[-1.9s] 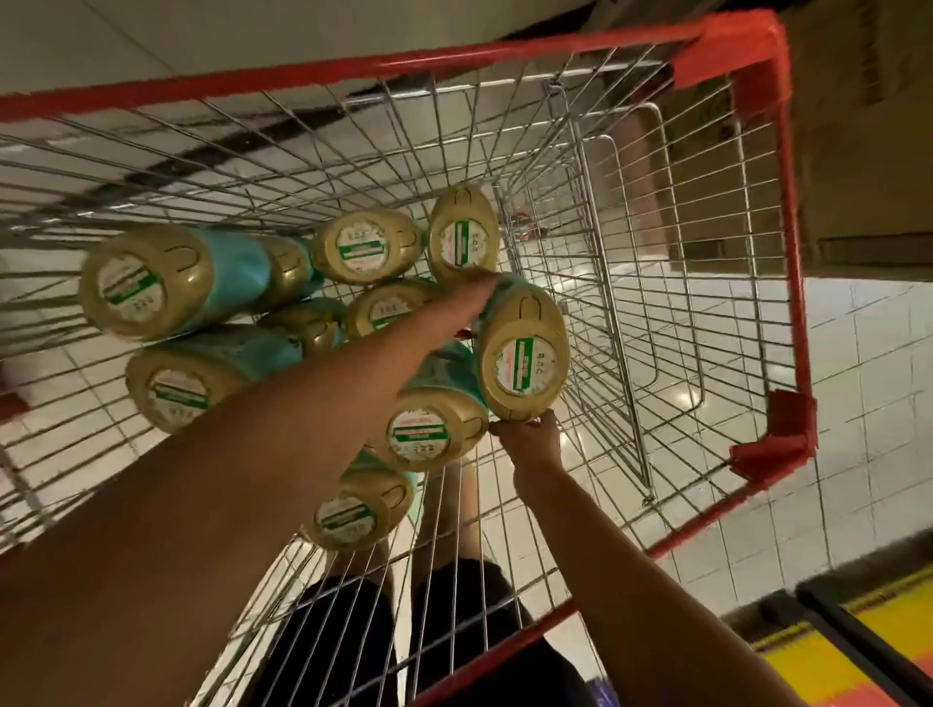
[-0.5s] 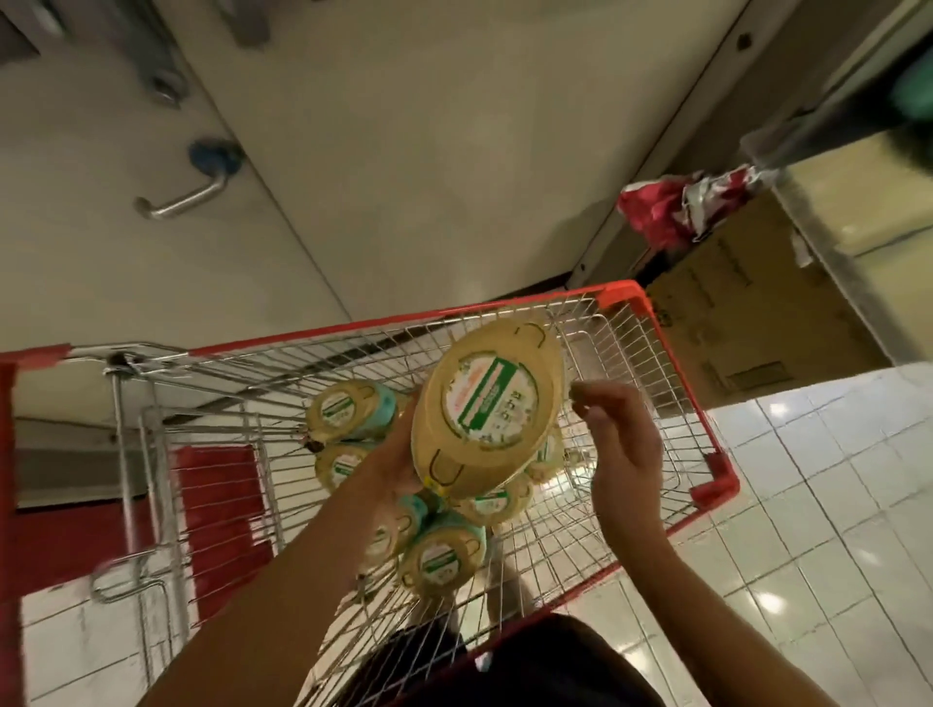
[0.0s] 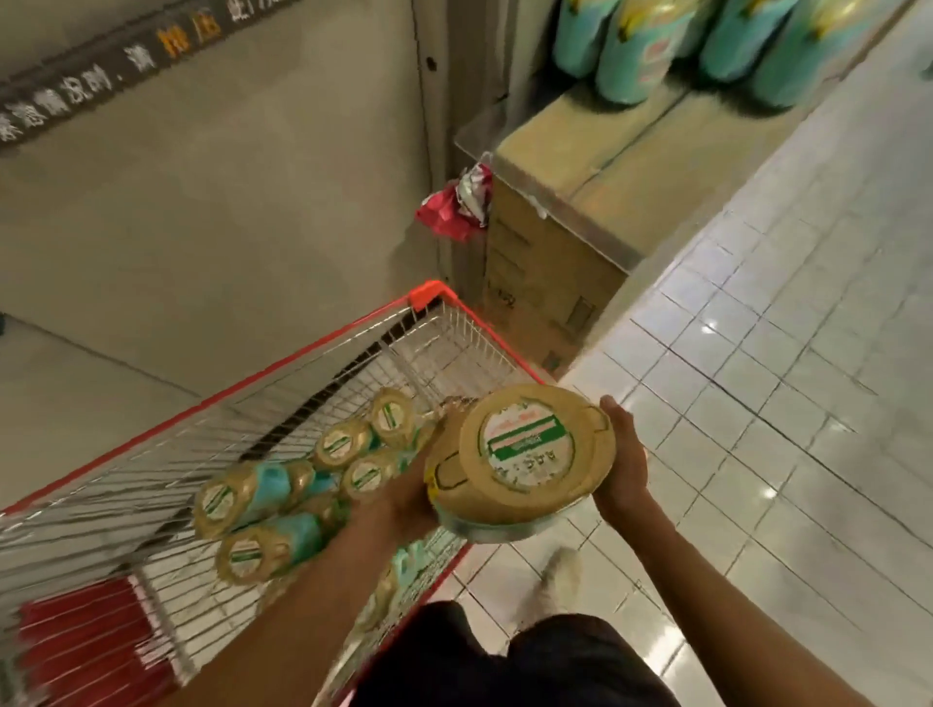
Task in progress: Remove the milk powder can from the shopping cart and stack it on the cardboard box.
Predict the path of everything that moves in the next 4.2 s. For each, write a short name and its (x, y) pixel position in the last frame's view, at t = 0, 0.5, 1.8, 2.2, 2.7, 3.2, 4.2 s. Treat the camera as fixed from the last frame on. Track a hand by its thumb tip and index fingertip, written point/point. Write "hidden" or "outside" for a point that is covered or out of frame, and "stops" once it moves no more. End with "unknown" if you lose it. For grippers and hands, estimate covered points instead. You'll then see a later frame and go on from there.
teal can with gold lid: (518, 461) outside outside outside outside outside outside
left hand: (473, 425)/(505, 417) (756, 390)/(797, 411) (828, 19)/(870, 5) outside outside outside outside/(932, 166)
right hand: (595, 388)/(571, 428) outside outside outside outside outside outside

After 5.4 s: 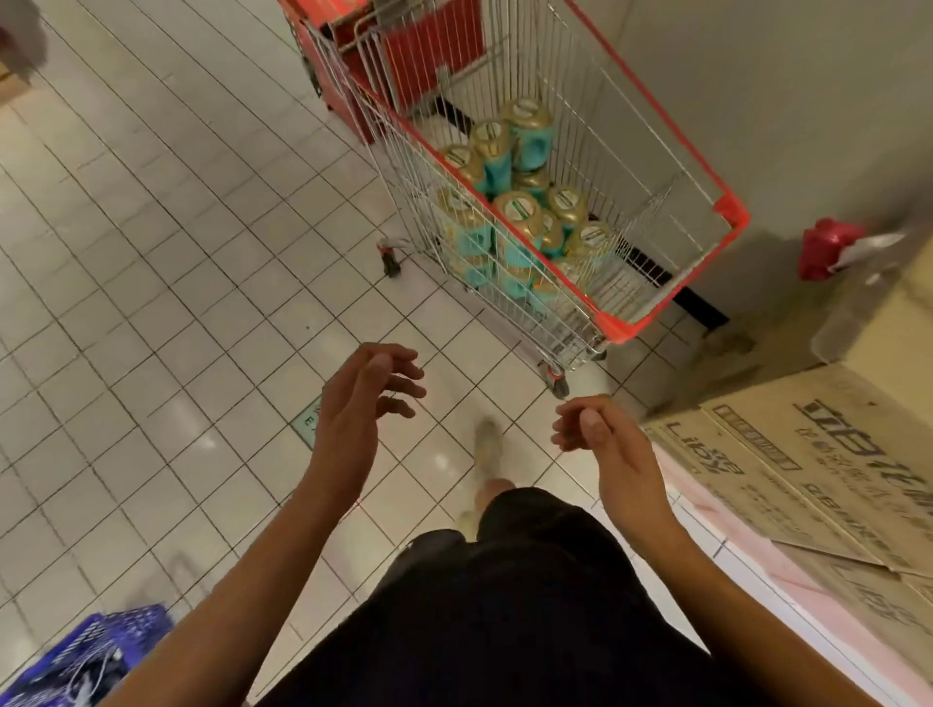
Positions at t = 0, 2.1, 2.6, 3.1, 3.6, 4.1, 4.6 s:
teal can with gold lid: (518, 227) (525, 194) (603, 34) outside (732, 241) (900, 454) outside
right hand: (586, 410)/(559, 411) (531, 227)/(538, 223) (619, 58)/(613, 60) (659, 54)/(655, 34) (710, 329)/(694, 331) (850, 530)/(830, 524) outside

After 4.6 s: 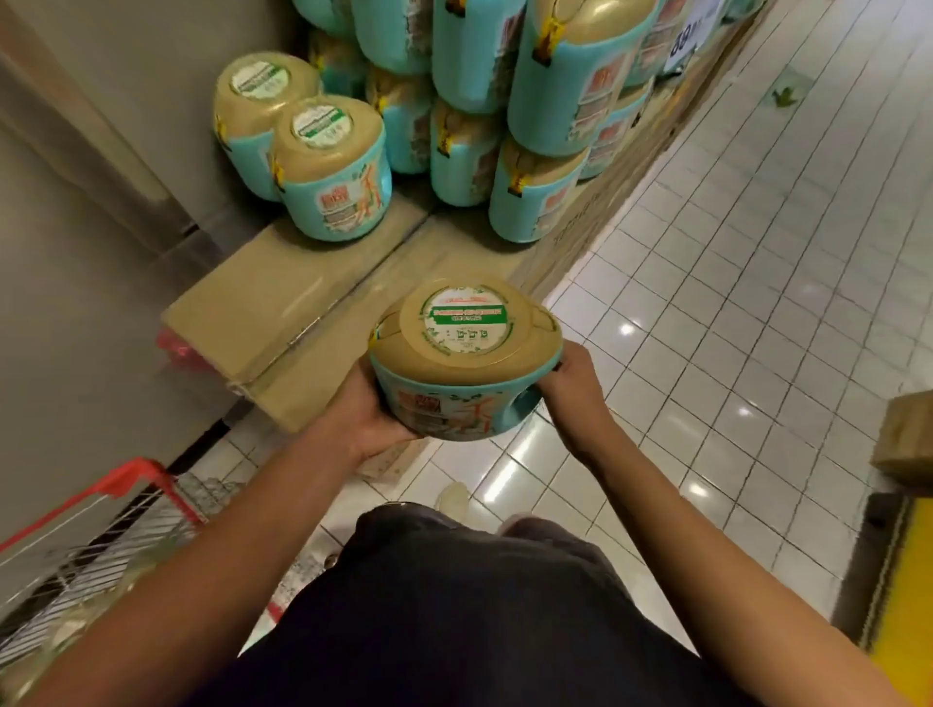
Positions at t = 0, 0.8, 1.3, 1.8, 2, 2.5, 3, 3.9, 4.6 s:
teal can with gold lid: (465, 357) (422, 269) (415, 247) (399, 212) (400, 213) (400, 208) (402, 216) stops
left hand: (407, 343)/(450, 350) (354, 288)/(383, 284) (359, 273)/(384, 265) (332, 232)/(365, 230) (334, 238)/(365, 233) (342, 243)/(364, 240) (412, 368)/(429, 359) outside outside
right hand: (514, 363)/(506, 361) (463, 266)/(447, 257) (465, 249)/(452, 244) (444, 218)/(430, 219) (438, 212)/(425, 216) (452, 228)/(441, 224) (509, 306)/(494, 306) outside outside

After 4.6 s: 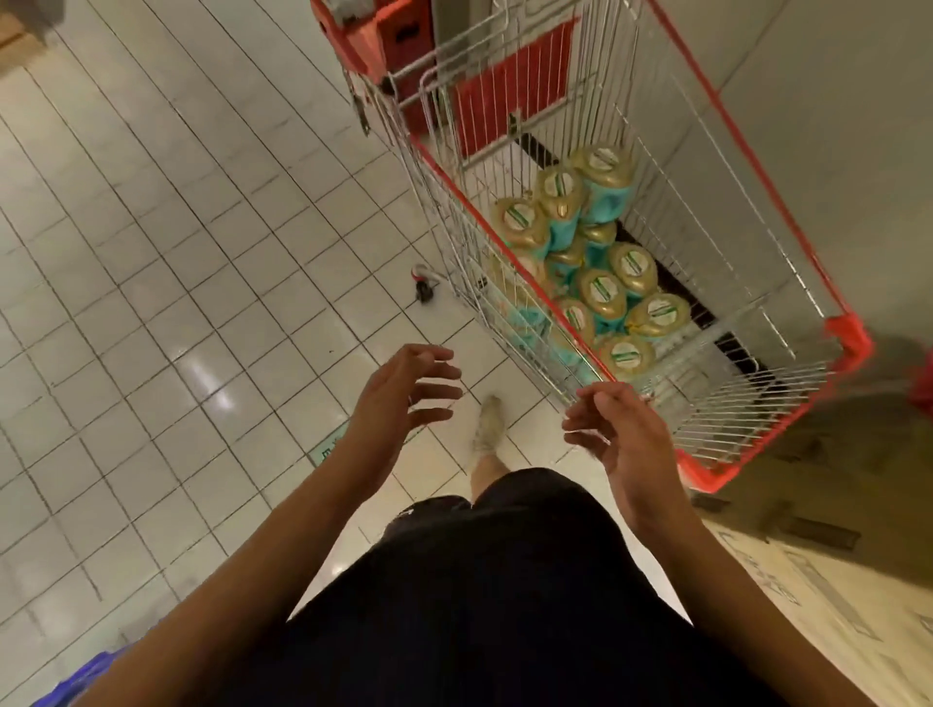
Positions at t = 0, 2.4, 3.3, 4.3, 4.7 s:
teal can with gold lid: (519, 286) (581, 228) (731, 307) outside outside
left hand: (425, 356)/(452, 358) (579, 185)/(585, 212) (766, 185)/(753, 254) outside outside
right hand: (597, 399)/(578, 397) (600, 249)/(617, 231) (736, 336)/(776, 324) outside outside

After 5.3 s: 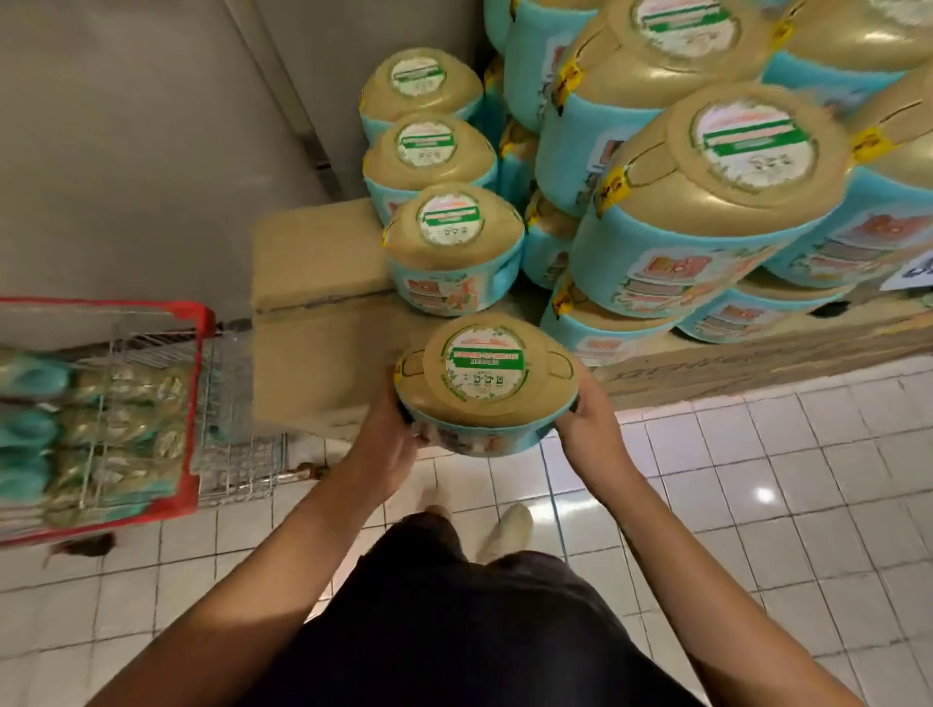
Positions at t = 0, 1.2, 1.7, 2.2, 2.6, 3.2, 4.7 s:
teal can with gold lid: (485, 383) (484, 327) stops
left hand: (401, 363)/(450, 360) (404, 320)/(429, 330) (374, 353)/(396, 349) (282, 650)/(315, 613) outside outside outside
right hand: (531, 396)/(527, 360) (515, 368)/(510, 342) (471, 415)/(462, 406) (430, 511)/(411, 523) (271, 704)/outside outside outside

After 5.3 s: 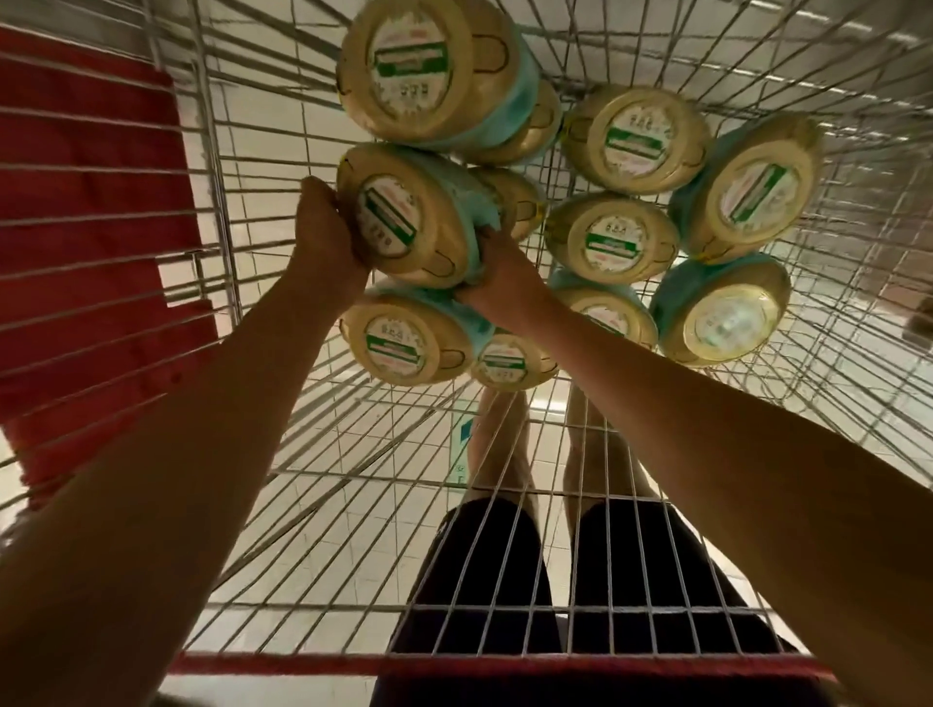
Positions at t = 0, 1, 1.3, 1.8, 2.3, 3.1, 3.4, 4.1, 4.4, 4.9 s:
teal can with gold lid: (417, 216) (612, 374) outside outside outside hidden hidden hidden hidden hidden
left hand: (325, 191)/(377, 187) (419, 345)/(499, 340) (655, 682)/outside outside outside unknown
right hand: (452, 295)/(459, 239) (773, 509)/(817, 544) outside outside outside unknown

